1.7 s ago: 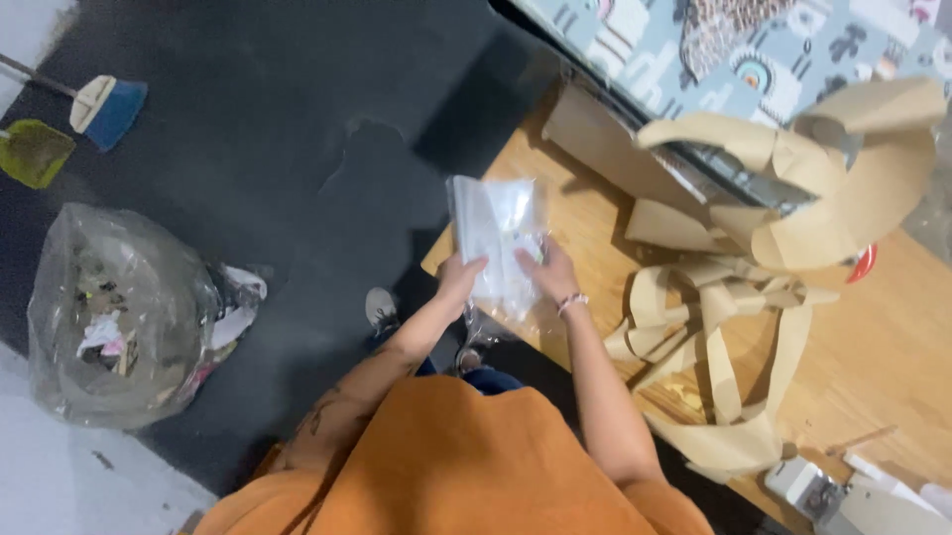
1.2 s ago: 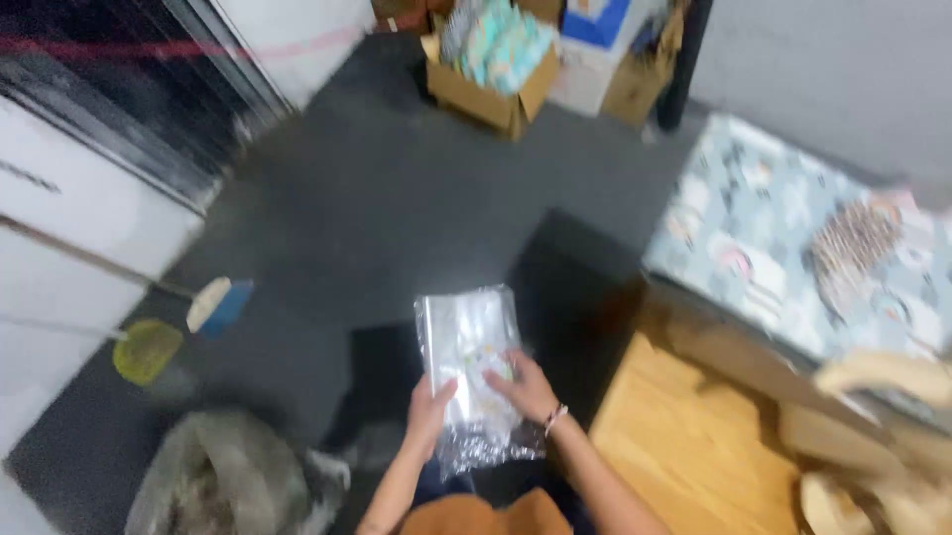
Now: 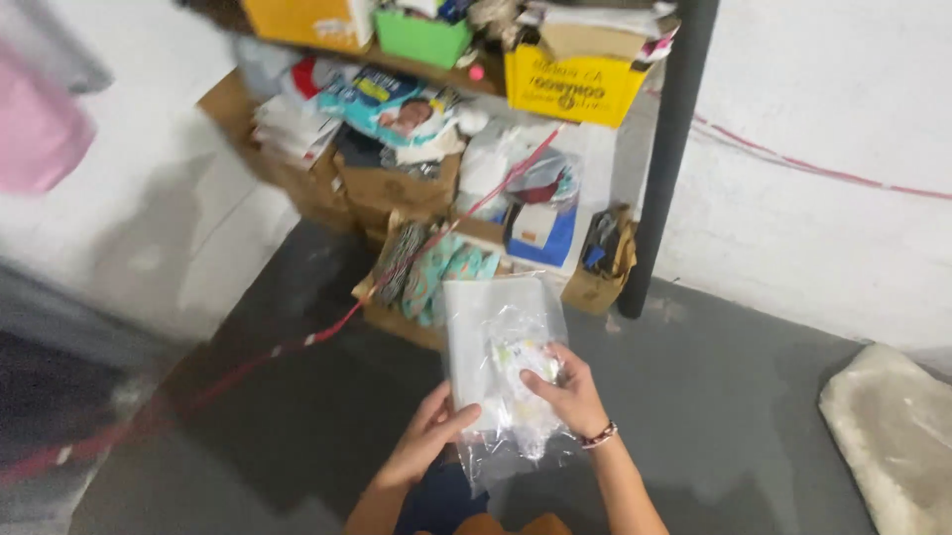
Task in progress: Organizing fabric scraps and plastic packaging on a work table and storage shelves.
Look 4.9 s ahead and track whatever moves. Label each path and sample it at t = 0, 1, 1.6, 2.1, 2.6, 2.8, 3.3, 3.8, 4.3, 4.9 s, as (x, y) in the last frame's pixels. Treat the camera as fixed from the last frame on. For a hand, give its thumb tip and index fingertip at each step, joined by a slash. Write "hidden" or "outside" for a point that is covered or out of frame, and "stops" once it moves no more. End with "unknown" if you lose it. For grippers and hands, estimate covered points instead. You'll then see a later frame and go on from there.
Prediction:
stack of clear plastic bags: (498, 357) (734, 56) (735, 35) outside (607, 24) (607, 20) outside (611, 2) stops
small white plastic-wrapped packet: (527, 383) (769, 40) (764, 10) outside (627, 9) (624, 2) outside outside (561, 66) hidden
folded olive and black fabric: hidden outside outside outside (404, 67) (397, 131) (401, 145) (410, 124) (421, 107) (419, 98)
left hand: (476, 402)/(472, 370) (601, 9)/outside outside outside (375, 78)/(376, 79) (366, 155)/(365, 148) (373, 174)/(373, 160) (381, 137)/(384, 131) (393, 114)/(396, 111) (396, 97)/(394, 99)
right hand: (525, 368)/(538, 361) (773, 30)/(777, 14) outside outside (642, 15)/(629, 0) outside outside outside (577, 78)/(571, 49) (586, 61)/(594, 82)

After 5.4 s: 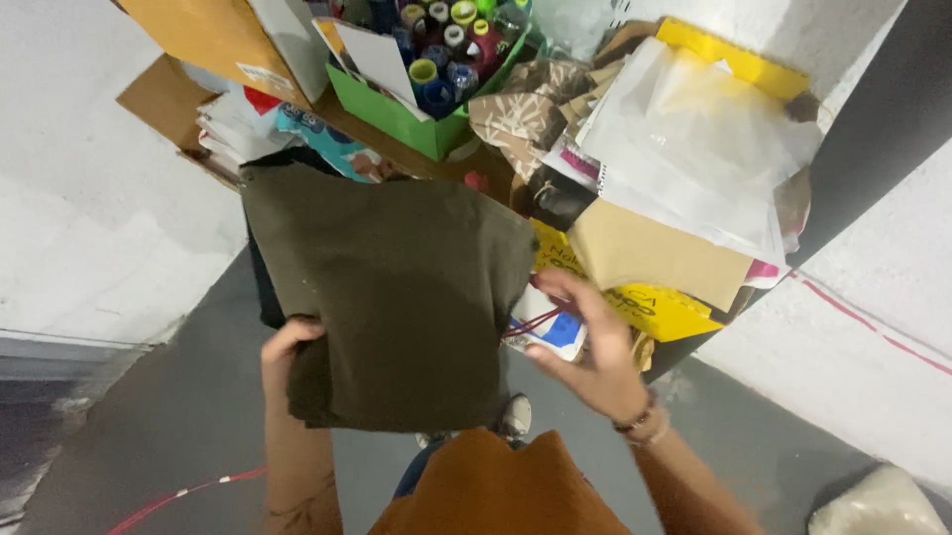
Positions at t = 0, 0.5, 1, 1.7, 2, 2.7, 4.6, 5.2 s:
folded olive and black fabric: (394, 297) (424, 307) (388, 318) (288, 344) (217, 399) (318, 373) (484, 198) (484, 198)
left hand: (326, 329)/(345, 337) (356, 343)/(371, 313) (344, 355)/(325, 296) (221, 313)/(193, 249) (251, 380)/(182, 283) (320, 354)/(342, 355) (457, 224)/(452, 216) (331, 422)/(339, 421)
right hand: (524, 343)/(547, 281) (488, 326)/(478, 291) (462, 326)/(462, 307) (372, 406)/(355, 369) (373, 468)/(358, 415) (359, 384)/(337, 377) (482, 413)/(475, 417) (393, 435)/(381, 427)

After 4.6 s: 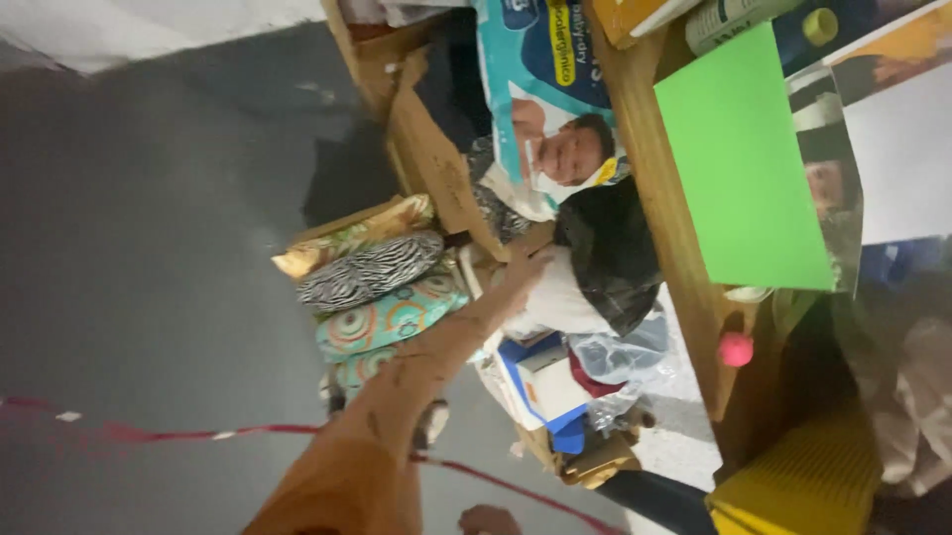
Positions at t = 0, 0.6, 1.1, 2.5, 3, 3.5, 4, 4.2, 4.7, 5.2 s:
left hand: (557, 252)/(556, 235) (297, 482)/(308, 485) outside outside outside outside outside outside unknown
right hand: outside/(455, 522) outside outside outside outside outside outside outside outside outside

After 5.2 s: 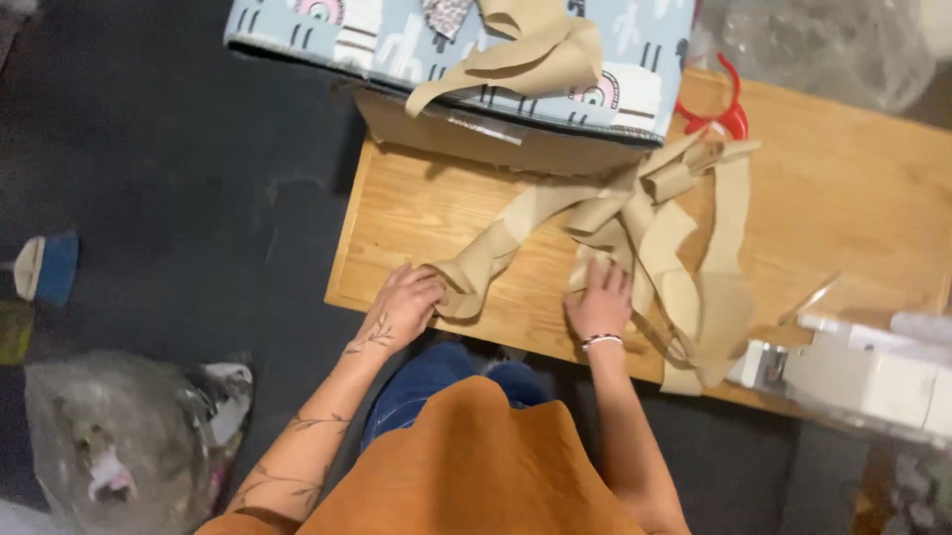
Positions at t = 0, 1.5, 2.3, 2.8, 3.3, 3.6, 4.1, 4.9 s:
ring-shaped beige spiral cutout: (599, 260) (534, 312) (505, 296) (503, 304) (498, 299) (503, 301) (504, 298) (508, 289)
long curly beige strip: (632, 208) (625, 238) (603, 240) stops
left hand: (435, 305)/(440, 304) (467, 267)/(467, 248) (459, 287)/(450, 256) (464, 311)/(474, 300) (488, 306)/(491, 274) (493, 311)/(506, 288) (502, 316)/(517, 290) (519, 308)/(525, 279)
right hand: (569, 299)/(591, 264) (563, 323)/(576, 301) (549, 324)/(560, 297) (548, 323)/(572, 295) (524, 313)/(535, 293) (531, 310)/(535, 291) (529, 322)/(535, 294) (523, 327)/(518, 311)

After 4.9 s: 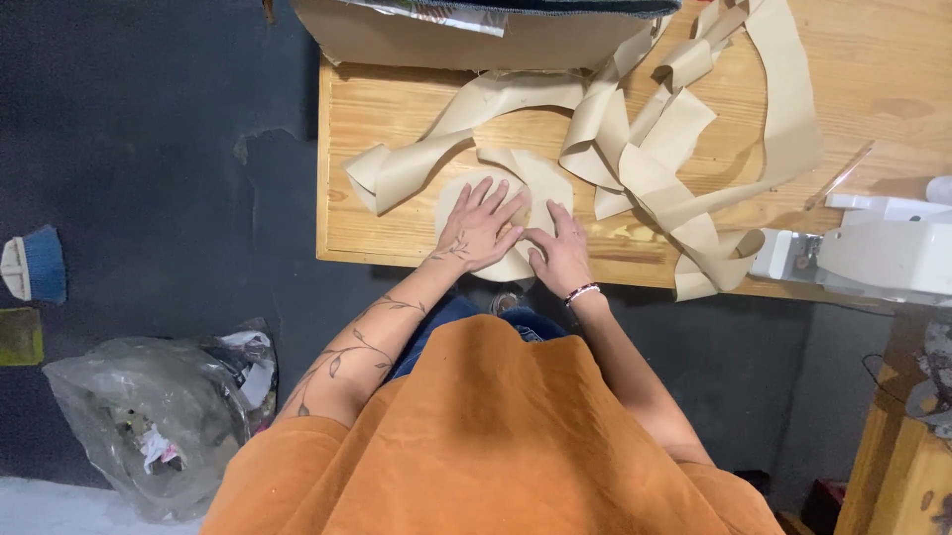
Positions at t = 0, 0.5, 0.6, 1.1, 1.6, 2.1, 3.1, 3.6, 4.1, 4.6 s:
ring-shaped beige spiral cutout: (509, 213) (508, 210) (505, 209) (504, 209) (508, 207) (505, 212) (513, 213) (496, 224) (492, 224) (503, 233)
left hand: (523, 231)/(525, 198) (518, 245)/(524, 205) (516, 247)/(523, 205) (514, 249)/(521, 201) (503, 214)/(483, 159) (488, 172)/(484, 162) (448, 184)/(457, 173) (394, 186)/(370, 155) (397, 197)/(402, 159) (429, 218)/(450, 208)
right hand: (530, 251)/(522, 234) (529, 248)/(531, 214) (521, 254)/(527, 211) (520, 255)/(521, 211) (522, 254)/(522, 213) (522, 255)/(521, 213) (526, 253)/(524, 211) (545, 231)/(541, 213) (554, 227)/(552, 214) (491, 244)/(507, 195)

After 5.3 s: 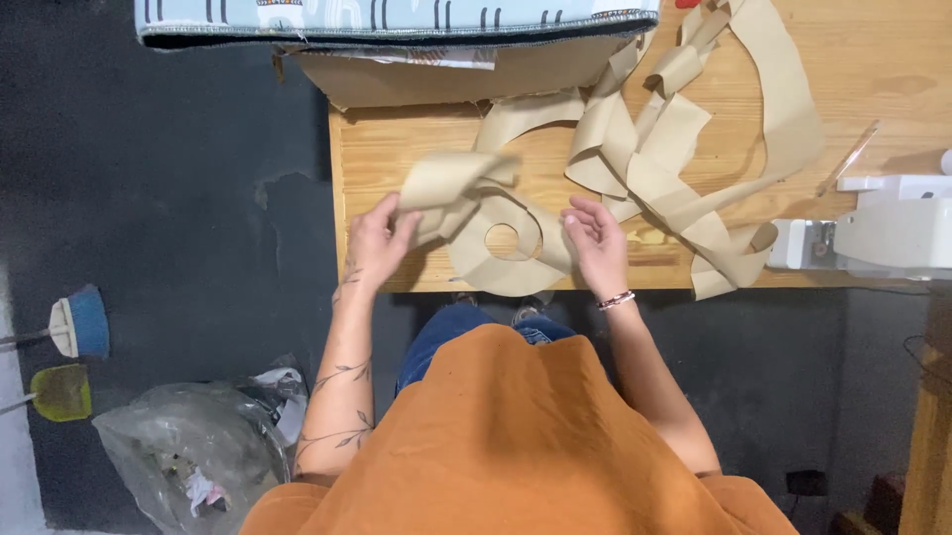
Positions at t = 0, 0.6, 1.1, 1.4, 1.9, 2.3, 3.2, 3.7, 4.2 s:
long curly beige strip: (602, 152) (601, 143) (608, 157) (596, 157) (634, 163) (643, 172) (632, 188) stops
left hand: (417, 221)/(416, 218) (286, 194)/(272, 175) (282, 224)/(272, 198) (394, 239)/(380, 207) (540, 270)/(558, 236) (604, 309)/(609, 267) (629, 278)/(638, 257) (648, 294)/(642, 304) (613, 288)/(610, 283)
right hand: (569, 221)/(572, 202) (607, 215)/(607, 201) (573, 183)/(577, 160) (600, 169)/(661, 112) (592, 269)/(587, 188) (713, 210)/(726, 190) (611, 327)/(612, 314) (599, 307)/(589, 282) (618, 273)/(609, 268)

